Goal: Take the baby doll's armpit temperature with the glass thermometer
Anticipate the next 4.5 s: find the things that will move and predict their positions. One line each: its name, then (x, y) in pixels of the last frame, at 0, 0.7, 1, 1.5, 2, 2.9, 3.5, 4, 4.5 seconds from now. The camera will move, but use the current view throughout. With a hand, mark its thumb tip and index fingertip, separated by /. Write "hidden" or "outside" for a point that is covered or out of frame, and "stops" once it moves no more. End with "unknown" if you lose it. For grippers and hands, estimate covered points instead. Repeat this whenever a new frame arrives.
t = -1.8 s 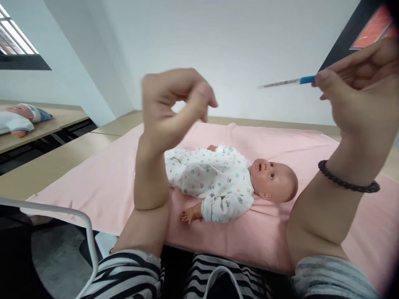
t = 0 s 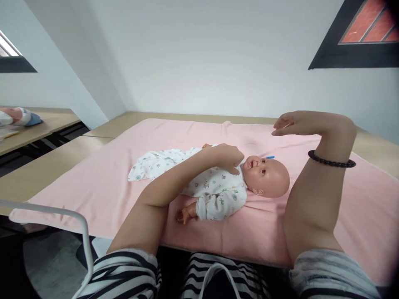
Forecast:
left hand: (236, 172)/(233, 168) (228, 168)/(230, 166) (216, 168)/(216, 162) (216, 164)/(217, 163) (215, 166)/(220, 164) (216, 169)/(222, 164) unknown
right hand: (272, 133)/(275, 130) (253, 154)/(249, 143) unknown

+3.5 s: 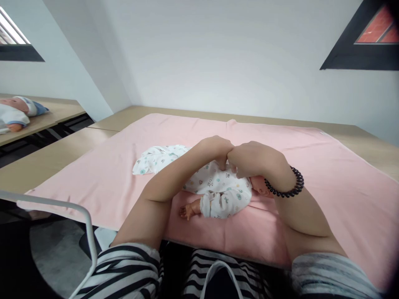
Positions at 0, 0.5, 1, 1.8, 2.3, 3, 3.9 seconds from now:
right hand: (242, 171)/(242, 174) (241, 180)/(237, 175) (242, 184)/(245, 181) (241, 177)/(241, 172) (241, 177)/(243, 171) (242, 175)/(242, 168) (244, 174)/(242, 168)

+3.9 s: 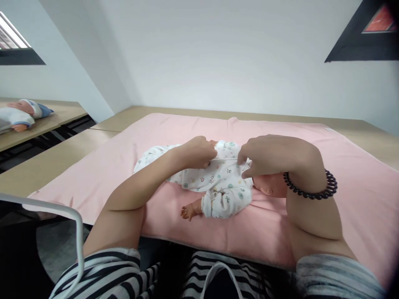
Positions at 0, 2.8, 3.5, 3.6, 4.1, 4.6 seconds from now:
left hand: (203, 158)/(201, 162) (195, 159)/(200, 143) (207, 169)/(211, 150) (220, 169)/(222, 155) (232, 162)/(230, 157) (232, 164)/(225, 162)
right hand: (246, 173)/(244, 167) (247, 163)/(242, 157) (274, 158)/(269, 155) (278, 161)/(273, 159) (274, 158)/(274, 157) (279, 155)/(276, 153)

